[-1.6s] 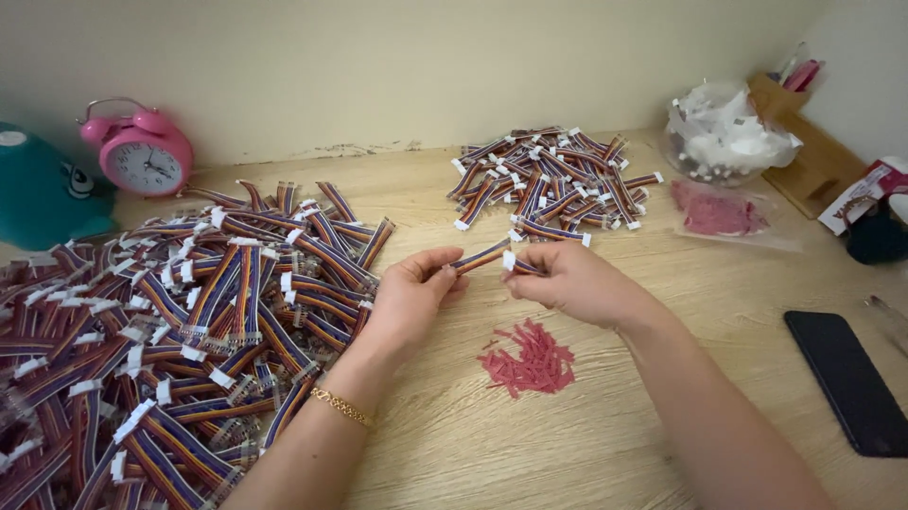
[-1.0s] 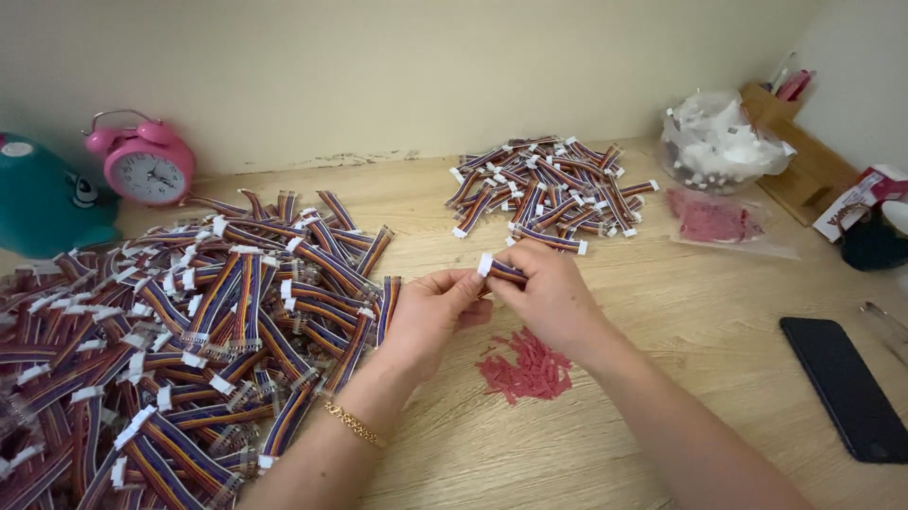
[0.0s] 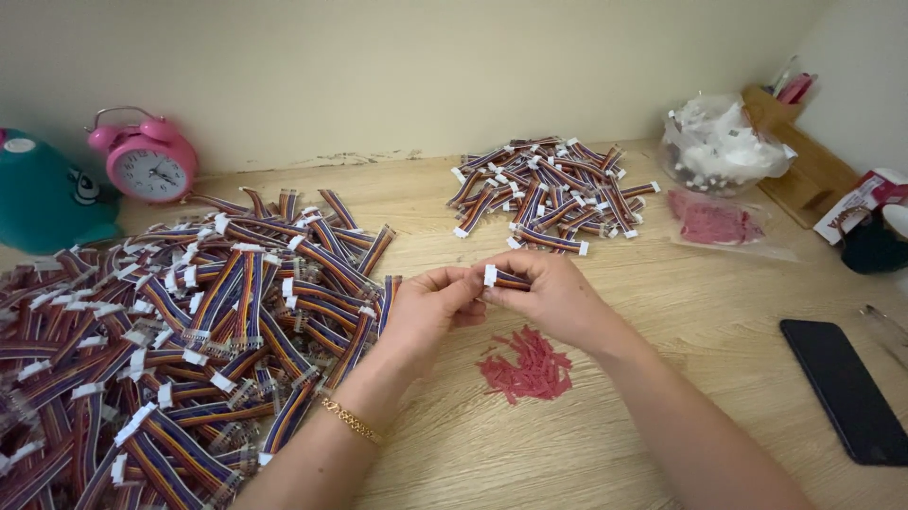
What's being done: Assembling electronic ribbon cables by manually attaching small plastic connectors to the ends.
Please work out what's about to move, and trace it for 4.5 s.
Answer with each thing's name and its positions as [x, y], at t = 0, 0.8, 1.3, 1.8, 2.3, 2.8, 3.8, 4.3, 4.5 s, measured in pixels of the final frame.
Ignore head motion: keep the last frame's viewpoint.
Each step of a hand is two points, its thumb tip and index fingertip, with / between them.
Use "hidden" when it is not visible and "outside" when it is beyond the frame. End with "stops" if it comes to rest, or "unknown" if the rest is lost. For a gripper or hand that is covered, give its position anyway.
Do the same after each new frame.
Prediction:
striped ribbon cable with white connector: [509, 280] [521, 273] [515, 286] [511, 282] [507, 285] [471, 297] [507, 285] [505, 288] [497, 287]
left hand: [482, 277]/[482, 280] [472, 283]/[470, 259] [476, 284]/[469, 261] [474, 279]/[471, 266] [472, 280]/[477, 268] [553, 348]/[549, 314] [473, 284]/[478, 272] [472, 280]/[477, 268] [466, 277]/[472, 266]
right hand: [484, 295]/[473, 265] [496, 298]/[493, 276] [489, 303]/[487, 286] [482, 301]/[476, 271] [499, 281]/[500, 286] [468, 290]/[467, 292] [501, 288]/[500, 290] [498, 290]/[495, 291] [492, 288]/[487, 290]

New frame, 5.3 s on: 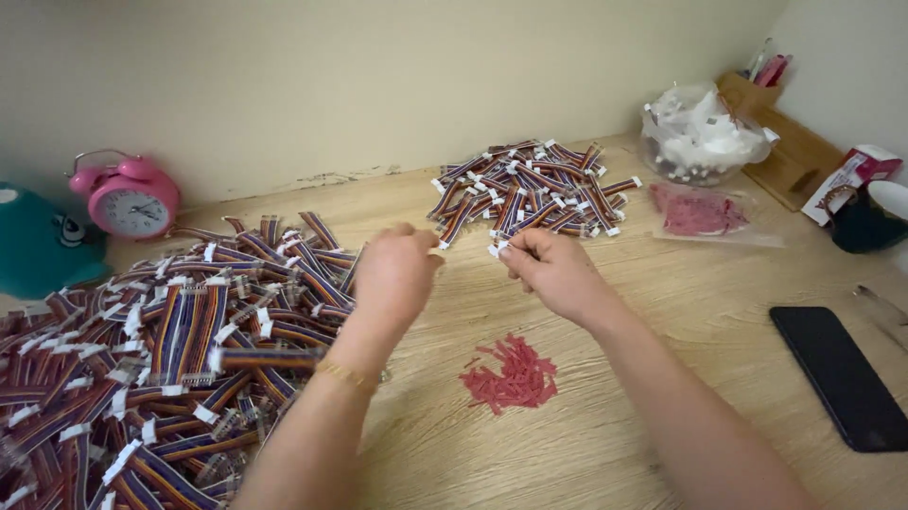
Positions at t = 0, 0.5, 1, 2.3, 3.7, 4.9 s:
striped ribbon cable with white connector: [511, 251] [499, 265] [488, 332] [505, 267] [502, 279] [484, 284]
striped ribbon cable with white connector: [457, 222] [454, 224] [463, 266] [463, 277] [468, 282] [458, 277]
left hand: [438, 260]/[435, 248] [435, 248]/[432, 250] [425, 267]/[430, 261] [451, 278]/[453, 263] [464, 283]/[457, 263] [460, 279]/[465, 264]
right hand: [507, 256]/[504, 264] [487, 269]/[487, 273] [481, 356]/[492, 341] [473, 291]/[472, 267] [472, 296]/[466, 274] [477, 281]/[472, 288]

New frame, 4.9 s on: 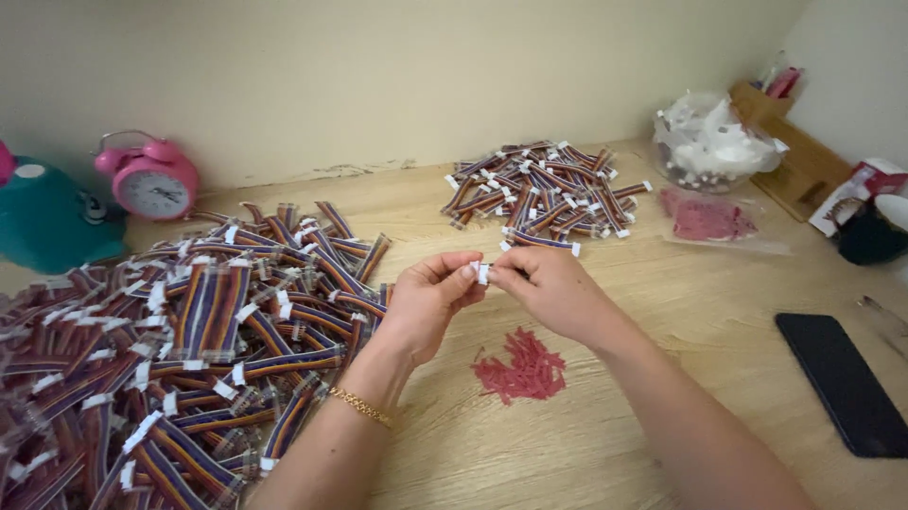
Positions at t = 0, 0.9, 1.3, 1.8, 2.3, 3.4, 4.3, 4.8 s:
striped ribbon cable with white connector: [501, 275] [508, 269] [496, 282] [477, 342] [481, 345] [515, 284] [518, 271] [500, 292]
striped ribbon cable with white connector: [475, 268] [480, 268] [454, 256] hidden hidden hidden hidden hidden
striped ribbon cable with white connector: [542, 242] [542, 242] [542, 242] [542, 242] [558, 239] [473, 257] [474, 269] [482, 278]
left hand: [475, 270]/[480, 256] [477, 272]/[483, 257] [433, 262]/[442, 241] [324, 246]/[319, 248] [527, 250]/[527, 238] [451, 237]/[450, 221] [460, 268]/[460, 252] [477, 284]/[467, 268]
right hand: [494, 272]/[489, 278] [503, 266]/[501, 275] [483, 299]/[476, 284] [472, 366]/[478, 351] [483, 369]/[495, 358] [502, 307]/[489, 294] [491, 283]/[488, 268] [488, 301]/[477, 251]

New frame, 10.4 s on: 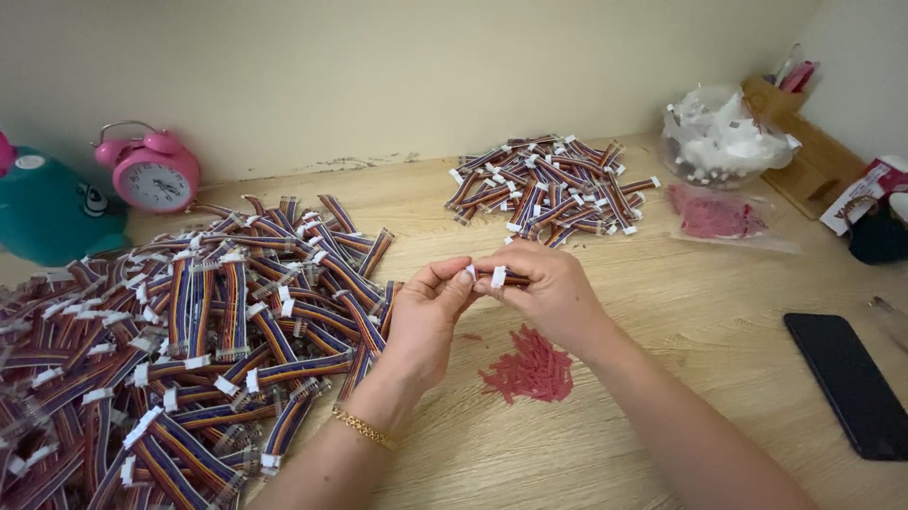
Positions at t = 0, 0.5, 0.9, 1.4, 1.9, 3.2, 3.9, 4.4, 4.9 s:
striped ribbon cable with white connector: [515, 279] [498, 278] [500, 277] [492, 278] [489, 277] [496, 202] [487, 202] [533, 234] [565, 256]
striped ribbon cable with white connector: [482, 273] [481, 268] [480, 270] [473, 274] [472, 272] hidden [253, 322] stops
striped ribbon cable with white connector: hidden hidden hidden hidden hidden hidden [472, 207] [494, 237] [496, 250]
left hand: [467, 273]/[469, 260] [461, 272]/[465, 254] [467, 273]/[471, 256] [469, 274]/[477, 261] [470, 273]/[478, 258] [321, 248]/[314, 238] [411, 291]/[415, 286] [472, 278]/[466, 252] [458, 276]/[463, 265]
right hand: [478, 282]/[471, 263] [503, 271]/[495, 290] [504, 278]/[500, 290] [494, 277]/[496, 294] [495, 274]/[491, 289] [498, 213]/[483, 196] [496, 212]/[485, 198] [493, 218]/[512, 231] [541, 216]/[533, 225]

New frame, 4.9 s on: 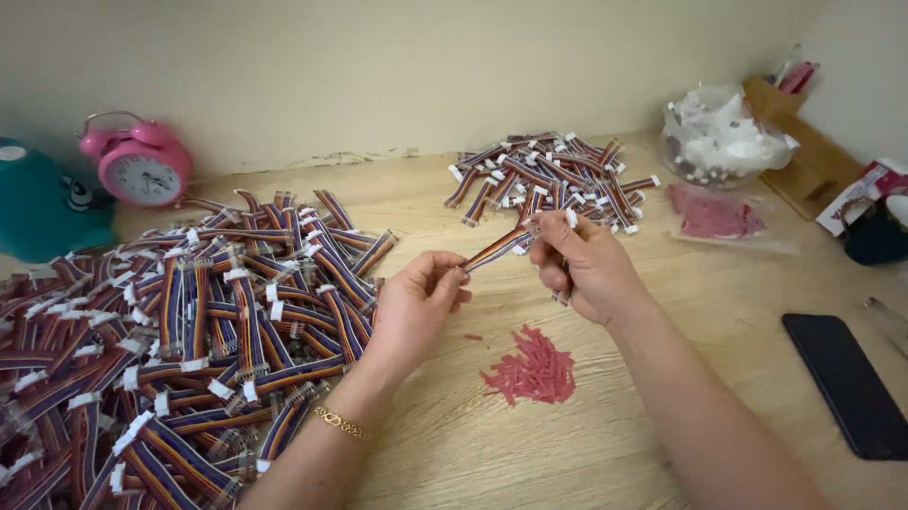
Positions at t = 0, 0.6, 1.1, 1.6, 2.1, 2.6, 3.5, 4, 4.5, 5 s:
striped ribbon cable with white connector: [567, 255] [552, 245] [483, 325] [524, 275] [540, 263] [503, 288] [511, 278] [509, 285] stops
striped ribbon cable with white connector: [498, 248] [486, 264] [471, 259] [476, 260] [479, 270] [487, 277] [483, 274] [481, 281] stops
left hand: [458, 274]/[464, 263] [449, 276]/[442, 256] [438, 269]/[430, 252] [442, 269]/[436, 251] [453, 274]/[451, 256] [469, 275]/[456, 256] [467, 274]/[444, 253] [466, 276]/[452, 262] stops
right hand: [544, 213]/[536, 223] [530, 253]/[532, 222] [483, 340]/[482, 327] [498, 290]/[489, 282] [509, 253]/[505, 257] [499, 294]/[489, 251] [479, 287]/[479, 264] [482, 293]/[477, 271] [482, 291]/[476, 268] [491, 294]/[487, 271]

